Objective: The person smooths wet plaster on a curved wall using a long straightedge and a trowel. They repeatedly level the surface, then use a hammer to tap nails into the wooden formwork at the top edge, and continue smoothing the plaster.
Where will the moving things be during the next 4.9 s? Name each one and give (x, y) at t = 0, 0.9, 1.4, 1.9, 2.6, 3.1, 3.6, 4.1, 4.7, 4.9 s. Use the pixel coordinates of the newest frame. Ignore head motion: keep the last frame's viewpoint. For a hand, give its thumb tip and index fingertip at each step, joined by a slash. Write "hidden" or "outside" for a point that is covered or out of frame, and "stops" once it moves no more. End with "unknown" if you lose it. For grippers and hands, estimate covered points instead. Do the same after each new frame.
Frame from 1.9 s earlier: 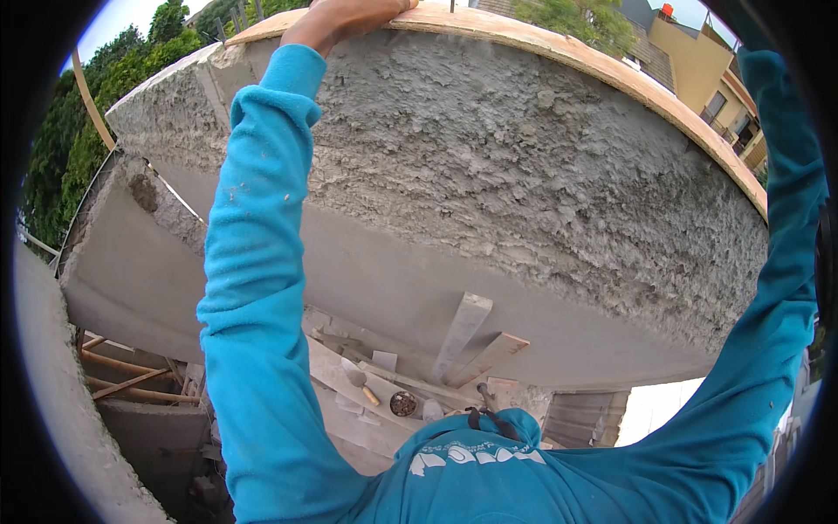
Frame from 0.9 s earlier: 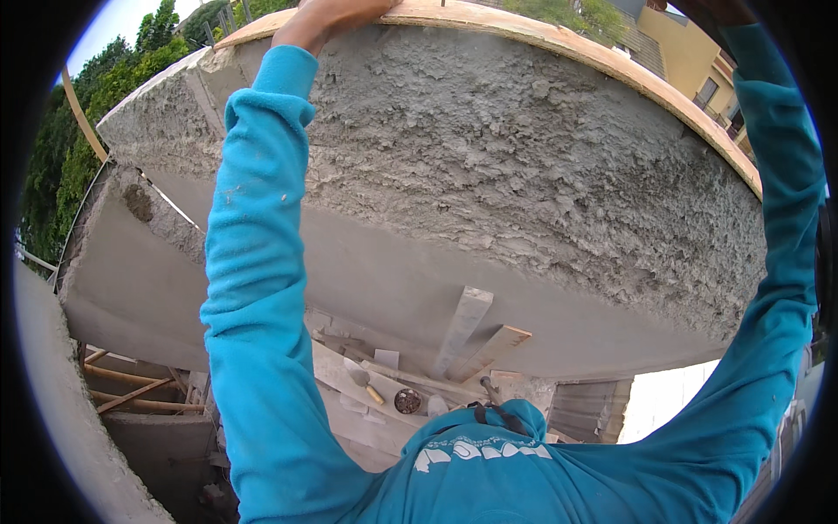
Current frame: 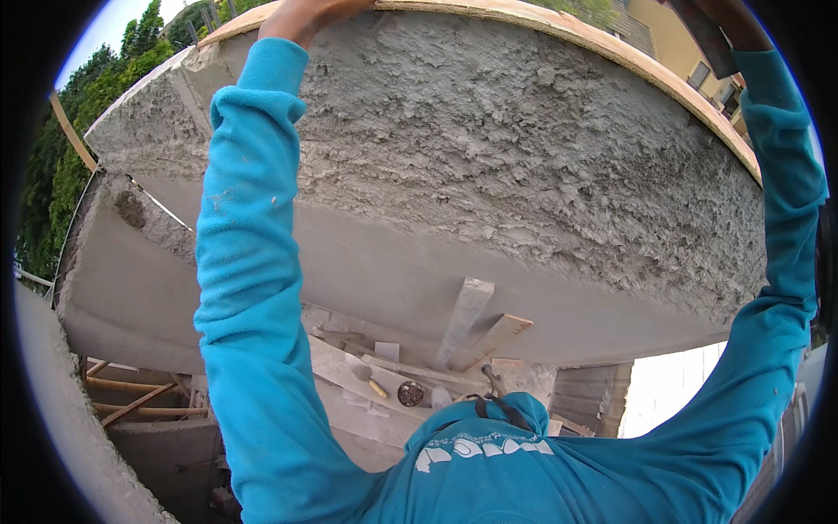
claw hammer with worn red paint: (700, 29) hidden hidden (698, 63) (730, 102) (566, 355) (543, 460) (559, 424) (667, 315) (682, 301)
left hand: outside/(347, 1) outside outside outside outside outside (294, 163)/(282, 140) (461, 442)/(454, 437) (392, 429)/(389, 427) (395, 422)/(391, 414)

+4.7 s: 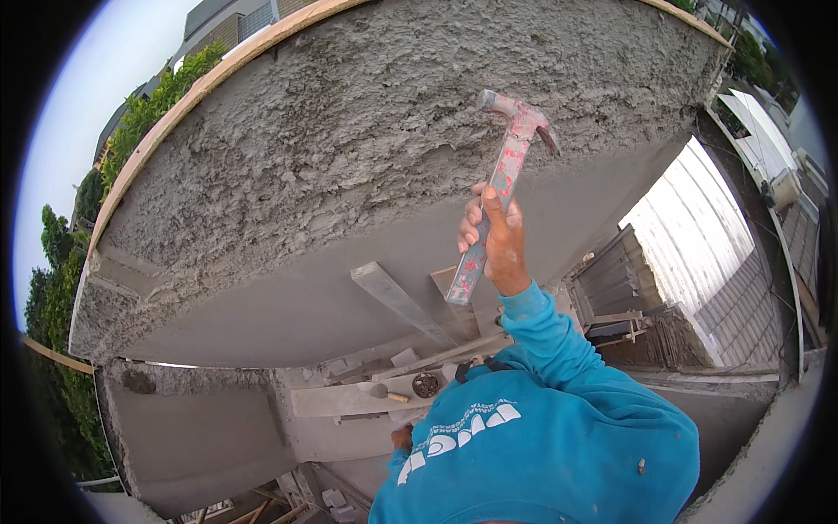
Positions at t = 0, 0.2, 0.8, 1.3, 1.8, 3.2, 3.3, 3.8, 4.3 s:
claw hammer with worn red paint: (501, 183) (504, 158) (433, 173) (400, 172) (374, 191) (544, 357) (548, 357) (554, 365) (549, 358)
left hand: (414, 423)/(412, 422) (412, 416)/(407, 410) (405, 428)/(403, 424) (393, 412)/(393, 407) (407, 430)/(406, 426) (457, 410)/(457, 409) (460, 409)/(460, 409) (445, 389)/(444, 391) (440, 385)/(437, 387)
right hand: (492, 187)/(477, 189) (499, 149)/(486, 153) (441, 146)/(425, 160) (412, 141)/(397, 157) (373, 163)/(365, 180) (548, 364)/(549, 353) (551, 364)/(553, 353) (555, 370)/(559, 360) (545, 367)/(555, 358)

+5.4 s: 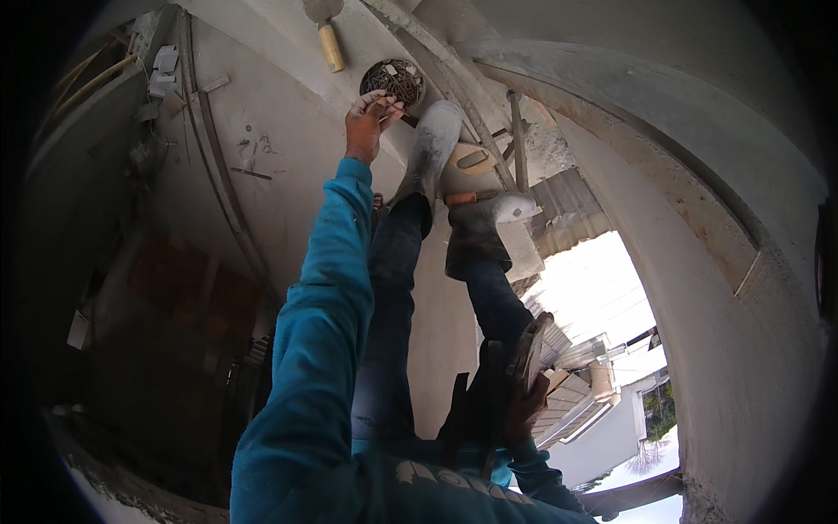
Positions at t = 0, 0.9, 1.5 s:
claw hammer with worn red paint: (526, 363) (561, 301) (547, 325)
right hand: (518, 376)/(532, 374) (546, 315)/(557, 303) (534, 336)/(536, 328)

